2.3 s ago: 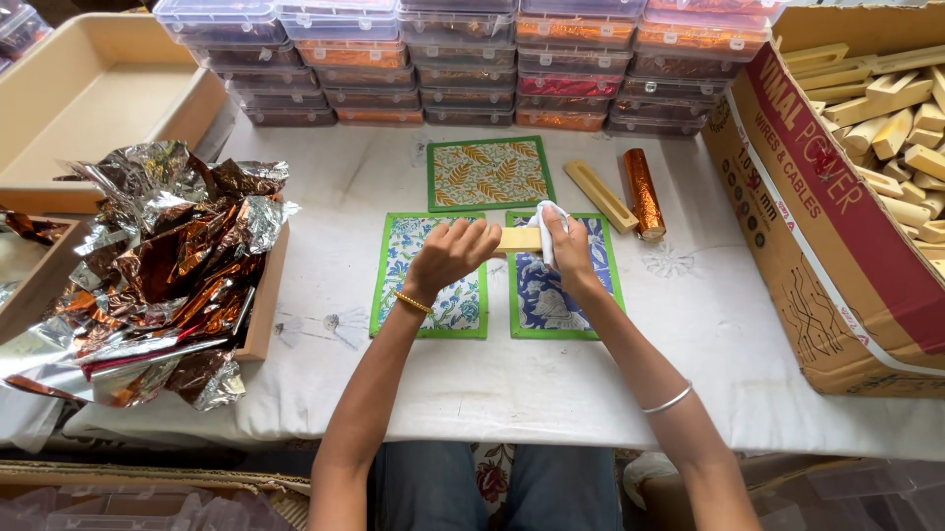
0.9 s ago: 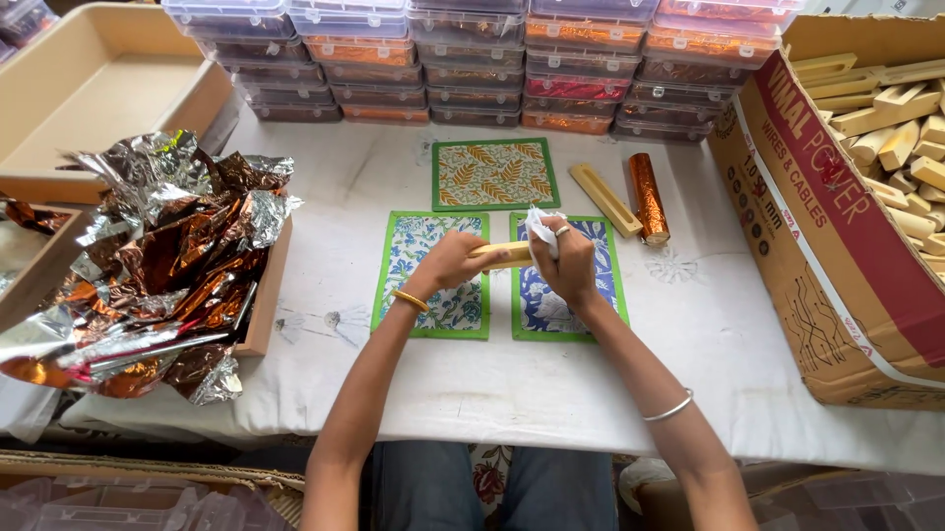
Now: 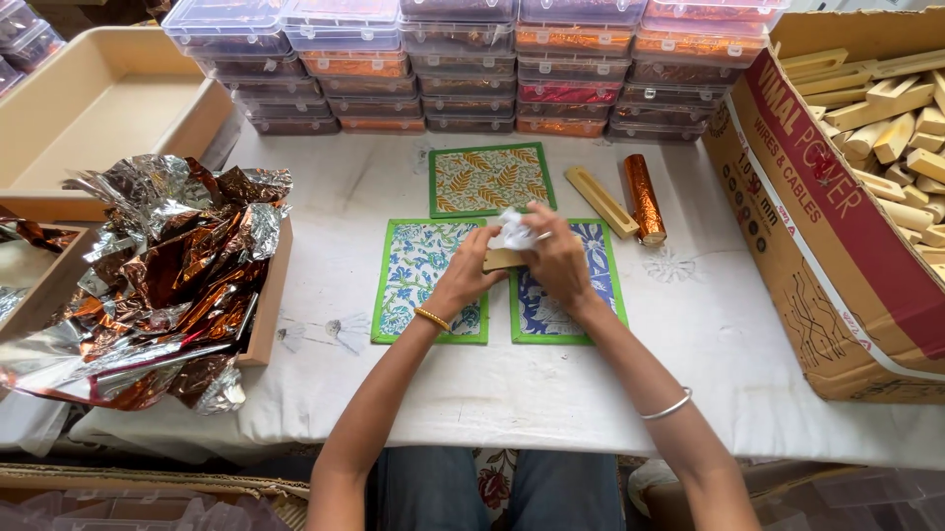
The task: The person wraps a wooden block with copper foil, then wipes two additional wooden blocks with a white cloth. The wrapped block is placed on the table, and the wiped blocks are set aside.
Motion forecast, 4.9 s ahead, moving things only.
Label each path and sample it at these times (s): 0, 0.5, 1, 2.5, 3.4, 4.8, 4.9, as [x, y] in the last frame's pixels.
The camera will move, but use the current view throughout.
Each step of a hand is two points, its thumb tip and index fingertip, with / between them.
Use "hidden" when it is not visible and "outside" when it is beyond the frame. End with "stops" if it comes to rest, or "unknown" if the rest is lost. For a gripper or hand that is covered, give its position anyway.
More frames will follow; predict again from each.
slotted wooden block: [509, 258] [516, 242] [527, 242] [520, 241] [480, 219] [398, 214] [398, 214]
slotted wooden block: [601, 201] [601, 201] [601, 201] [601, 201] [601, 201] [510, 246] [510, 243]
white cloth: [514, 232] [538, 227] [493, 246] [530, 233] [571, 204] [539, 229] [532, 233]
left hand: [507, 273]/[500, 232] [489, 262]/[478, 221] [489, 263]/[465, 202] [489, 258]/[471, 211] [431, 210]/[434, 206] [486, 262]/[476, 238] [491, 258]/[483, 235]
right hand: [519, 241]/[529, 219] [541, 233]/[536, 219] [507, 261]/[482, 233] [536, 244]/[533, 222] [581, 218]/[575, 194] [547, 230]/[549, 218] [542, 235]/[543, 225]

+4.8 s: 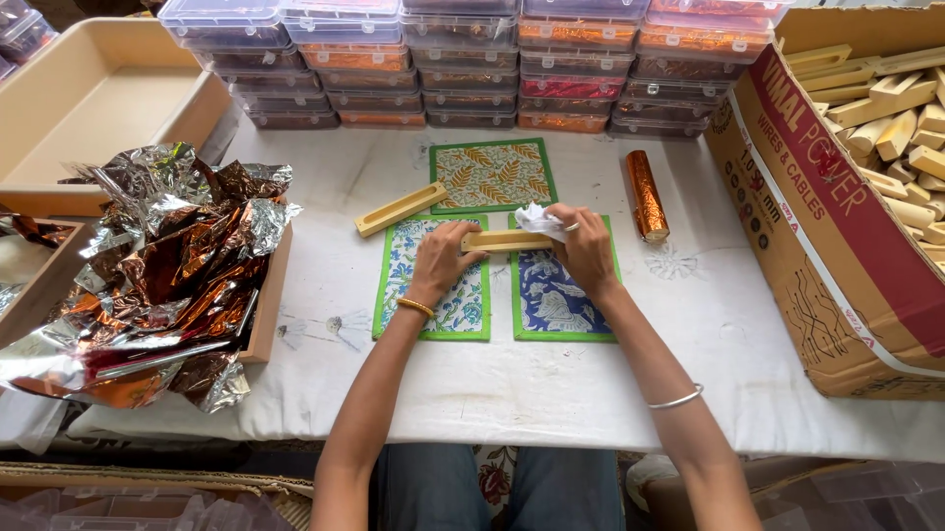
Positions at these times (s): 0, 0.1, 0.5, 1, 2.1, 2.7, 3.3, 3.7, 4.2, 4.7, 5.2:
white cloth: [540, 223] [534, 227] [512, 244] [549, 226] [509, 234] [535, 220] [545, 216] [501, 234] [524, 216] [543, 211] [525, 218]
left hand: [487, 256]/[477, 232] [492, 253]/[484, 229] [496, 254]/[495, 231] [494, 256]/[501, 228] [498, 258]/[495, 230] [497, 258]/[495, 228] stops
right hand: [549, 224]/[551, 212] [544, 229]/[545, 219] [518, 259]/[512, 235] [560, 229]/[553, 224] [510, 252]/[509, 234] [536, 235]/[535, 220] [553, 229]/[542, 217] [516, 245]/[499, 234] [531, 228]/[525, 220] [547, 219]/[541, 212] [536, 229]/[523, 222]

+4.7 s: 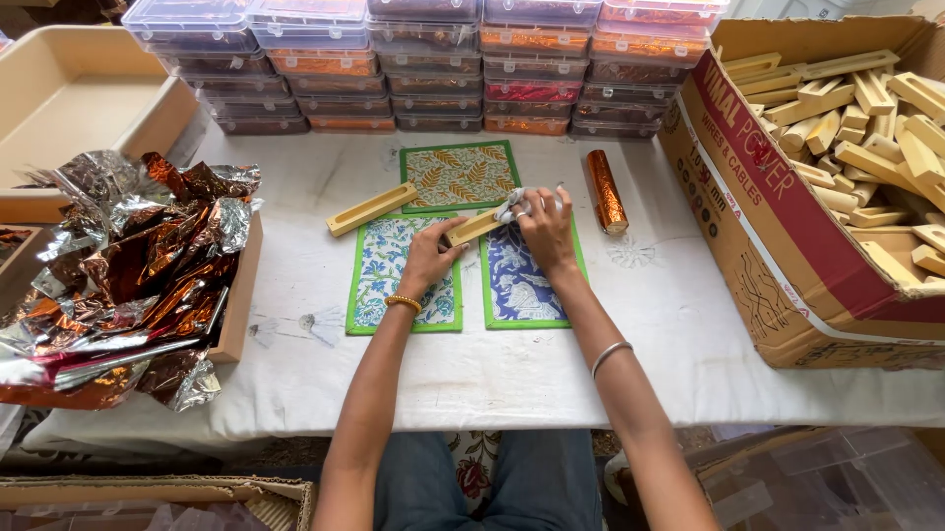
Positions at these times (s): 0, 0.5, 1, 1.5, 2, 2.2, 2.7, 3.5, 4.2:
white cloth: [514, 207] [496, 213] [472, 226] [473, 225] [479, 220] [489, 214] [468, 222] [474, 223] [467, 229]
left hand: [466, 249]/[467, 217] [465, 252]/[466, 219] [458, 254]/[459, 222] [462, 255]/[461, 221] [467, 252]/[461, 222] [470, 251]/[466, 220] [468, 245]/[460, 225] [469, 253]/[451, 205] [469, 256]/[448, 206]
right hand: [518, 214]/[512, 208] [508, 224]/[495, 217] [483, 241]/[472, 231] [484, 241]/[473, 229] [491, 236]/[480, 225] [502, 230]/[489, 220] [489, 237]/[480, 225] [478, 242]/[466, 217] [472, 251]/[445, 236]

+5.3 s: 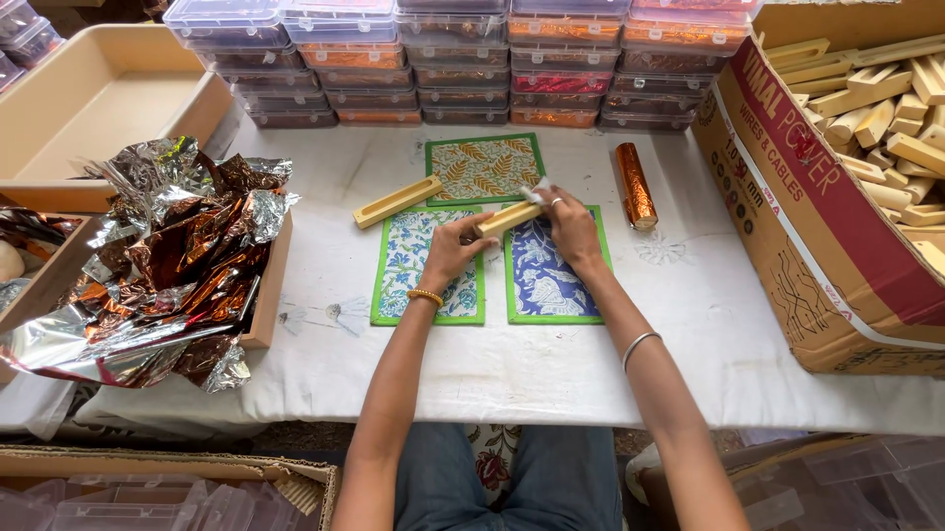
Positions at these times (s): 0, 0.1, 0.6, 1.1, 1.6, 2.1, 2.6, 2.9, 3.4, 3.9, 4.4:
white cloth: [537, 193] [539, 184] [485, 213] [521, 205] [524, 203] [483, 220] [545, 191] [492, 213] [540, 197] [499, 216] [514, 209]
left hand: [492, 242]/[491, 215] [489, 231]/[489, 227] [488, 238]/[492, 237] [492, 241]/[488, 207] [487, 240]/[481, 198] [478, 242]/[478, 190] [492, 240]/[493, 213] [487, 238]/[488, 230] [489, 240]/[491, 221] [491, 245]/[491, 222] [489, 244]/[476, 193]
right hand: [542, 206]/[537, 188] [547, 199]/[539, 187] [500, 235]/[477, 212] [520, 218]/[512, 195] [542, 219]/[516, 195] [502, 241]/[470, 214] [564, 209]/[547, 184] [508, 235]/[483, 207] [560, 213]/[545, 189] [518, 235]/[491, 213] [510, 229]/[506, 202]

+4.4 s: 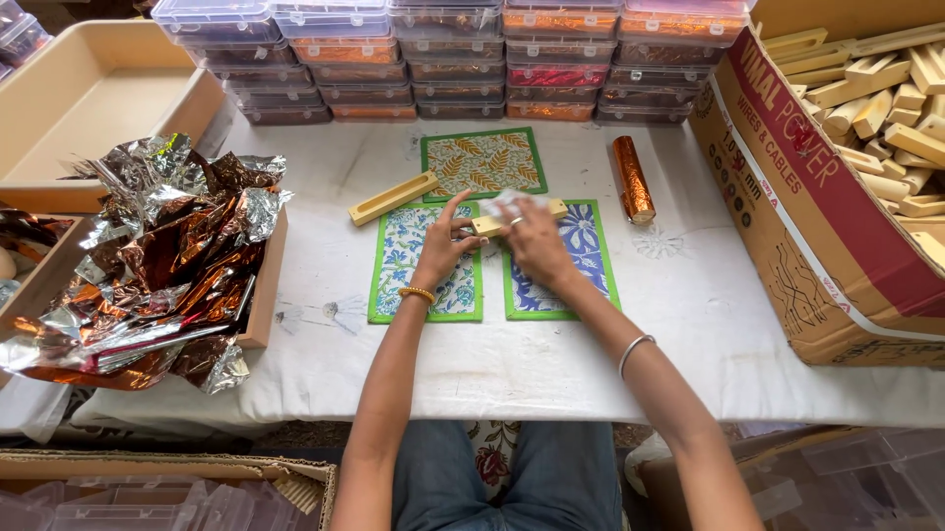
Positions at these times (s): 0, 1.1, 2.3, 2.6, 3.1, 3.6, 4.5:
white cloth: [508, 205] [508, 203] [538, 191] [505, 207] [539, 181] [541, 177] [545, 185]
left hand: [484, 240]/[469, 189] [482, 230]/[486, 227] [487, 226]/[481, 228] [494, 232]/[488, 224] [485, 222]/[479, 216] stops
right hand: [504, 225]/[499, 198] [511, 221]/[499, 198] [554, 206]/[537, 183] [526, 216]/[502, 198] [550, 189]/[544, 176] [554, 187]/[547, 171] [560, 186]/[543, 195]

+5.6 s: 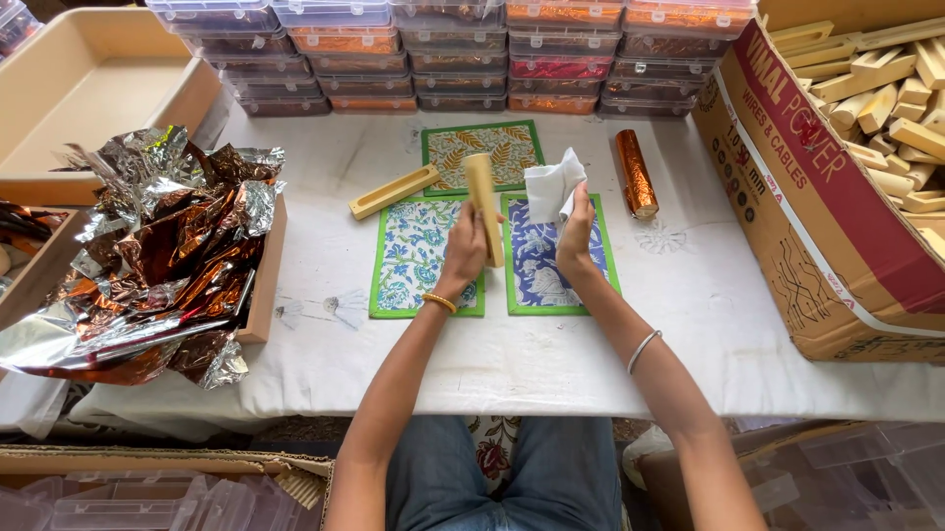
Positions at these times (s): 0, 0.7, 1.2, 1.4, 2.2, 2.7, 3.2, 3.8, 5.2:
slotted wooden block: [484, 208] [458, 190] [484, 205] [499, 215] [507, 219] stops
white cloth: [552, 187] [484, 218] [531, 209] [548, 191] [546, 184] [553, 191] [544, 199] [548, 185] [489, 223]
left hand: [483, 209]/[492, 207] [463, 205]/[461, 198] [460, 195]/[466, 196] [478, 218]/[478, 216] [500, 235]/[492, 210] [485, 214]/[492, 235] [514, 237]/[496, 219] [489, 213]/[487, 222] [485, 236]/[477, 199]
right hand: [584, 183]/[558, 178] [483, 228]/[481, 196] [506, 227]/[513, 204] [518, 220]/[534, 190] [558, 181]/[542, 190] [562, 196]/[549, 182] [553, 185]/[538, 212] [552, 189]/[549, 188] [496, 237]/[488, 223]

